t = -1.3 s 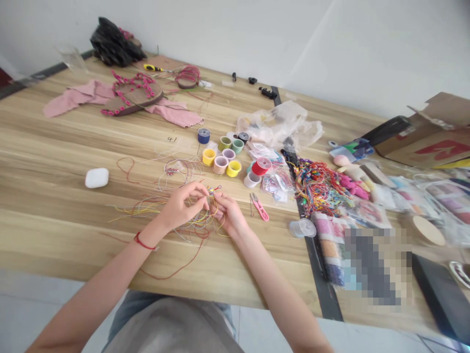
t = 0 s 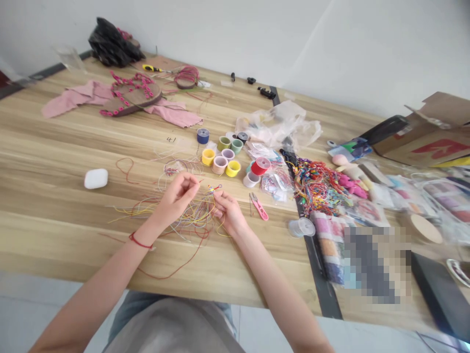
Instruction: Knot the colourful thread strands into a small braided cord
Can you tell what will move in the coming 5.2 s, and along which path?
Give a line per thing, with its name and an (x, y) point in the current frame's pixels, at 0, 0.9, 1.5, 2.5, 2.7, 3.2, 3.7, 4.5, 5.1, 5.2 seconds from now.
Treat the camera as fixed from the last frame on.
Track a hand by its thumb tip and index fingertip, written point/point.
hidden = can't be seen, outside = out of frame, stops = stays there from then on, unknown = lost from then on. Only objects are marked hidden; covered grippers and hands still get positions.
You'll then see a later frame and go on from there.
bunch of colourful threads with braided end: (202, 206) (205, 208) (204, 209) (205, 210) (204, 210) (204, 206) (205, 207) (207, 207) (211, 207) (211, 207)
left hand: (199, 187)/(198, 186) (207, 199)/(210, 198) (208, 197)/(204, 198) (205, 197)/(206, 198) (205, 198)/(204, 197) (202, 190)/(200, 192) (198, 194)/(201, 194) (206, 203)/(204, 206) (208, 210)/(205, 213) (207, 210)/(201, 215)

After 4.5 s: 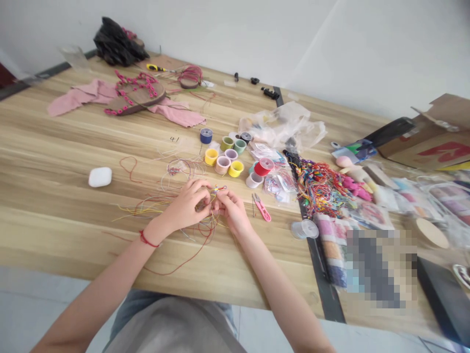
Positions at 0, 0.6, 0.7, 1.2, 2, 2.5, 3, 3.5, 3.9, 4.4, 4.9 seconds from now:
left hand: (208, 203)/(207, 206) (211, 210)/(208, 213) (210, 210)/(204, 215) (219, 210)/(219, 208) (210, 193)/(210, 197) (210, 196)/(209, 195) (209, 196)/(211, 198) (205, 193)/(209, 196) (207, 194)/(209, 196) (208, 193)/(208, 197) (211, 198)/(205, 209)

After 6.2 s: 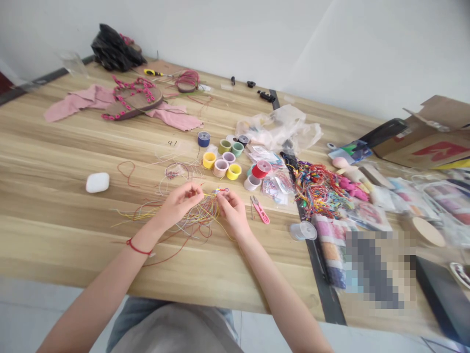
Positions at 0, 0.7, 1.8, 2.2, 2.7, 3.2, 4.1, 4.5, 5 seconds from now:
bunch of colourful threads with braided end: (205, 209) (208, 206) (204, 212) (203, 210) (201, 208) (205, 212) (195, 213) stops
right hand: (217, 193)/(218, 197) (221, 190)/(222, 196) (215, 194)/(215, 198) (217, 191)/(218, 196) (219, 190)/(221, 196) (213, 194)/(215, 198) (205, 201)/(207, 207) (201, 204)/(205, 208) (201, 204)/(205, 208)

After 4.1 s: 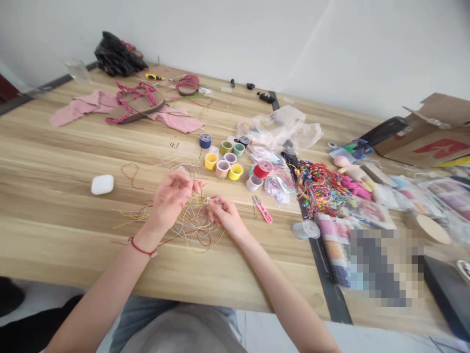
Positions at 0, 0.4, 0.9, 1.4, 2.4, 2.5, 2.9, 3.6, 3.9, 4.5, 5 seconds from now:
bunch of colourful threads with braided end: (198, 213) (196, 214) (196, 215) (196, 216) (194, 217) (194, 217) (196, 216) (208, 214) (209, 212) (209, 210) (204, 208)
left hand: (192, 190)/(190, 184) (186, 192)/(184, 183) (185, 193)/(181, 183) (190, 199)/(185, 190) (188, 198)/(185, 188) (187, 197)/(183, 188) (183, 195)/(178, 185) (210, 204)/(213, 200) (212, 203)/(215, 205) (212, 200)/(213, 202) (186, 181)/(184, 181)
right hand: (207, 201)/(210, 207) (204, 204)/(208, 208) (204, 204)/(207, 208) (203, 205)/(207, 209) (201, 207)/(205, 210) (201, 206)/(206, 209) (202, 205)/(206, 208) (216, 195)/(216, 200) (218, 194)/(217, 200) stops

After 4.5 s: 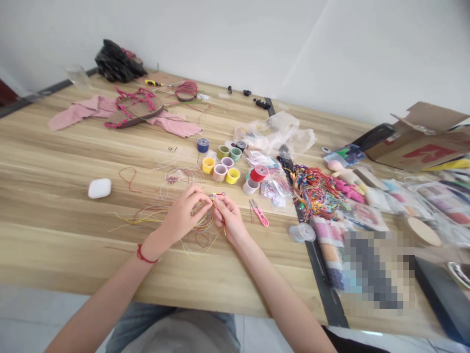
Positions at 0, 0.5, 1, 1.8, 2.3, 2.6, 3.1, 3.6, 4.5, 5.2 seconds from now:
left hand: (209, 204)/(210, 205) (184, 185)/(181, 185) (207, 201)/(207, 202) (215, 209)/(213, 210) (204, 199)/(204, 195) (209, 209)/(207, 208) (211, 211)/(210, 213) (202, 197)/(198, 200) (210, 205)/(202, 216) (201, 198)/(195, 208)
right hand: (215, 198)/(215, 202) (215, 197)/(216, 201) (218, 197)/(219, 201) (216, 201)/(216, 204) (218, 198)/(218, 202) (219, 197)/(220, 201) (218, 197)/(218, 201) (214, 199)/(214, 202) (207, 203)/(209, 206) (209, 201)/(209, 206)

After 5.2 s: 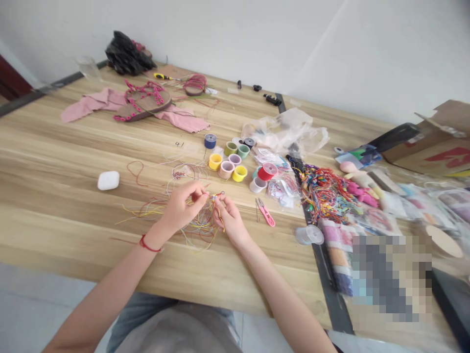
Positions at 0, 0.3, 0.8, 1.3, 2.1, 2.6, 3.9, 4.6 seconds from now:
bunch of colourful threads with braided end: (205, 212) (203, 211) (207, 213) (208, 213) (204, 212) (200, 208) stops
left hand: (207, 195)/(200, 203) (192, 180)/(182, 189) (209, 200)/(209, 201) (211, 204)/(211, 207) (214, 200)/(210, 206) (211, 193)/(209, 197) (206, 185)/(201, 191) (208, 188)/(204, 191)
right hand: (215, 197)/(215, 203) (214, 199)/(214, 203) (219, 196)/(217, 200) (216, 200)/(219, 200) (211, 209)/(221, 201) (210, 209)/(214, 203) (235, 201)/(239, 219) (214, 200)/(211, 206)

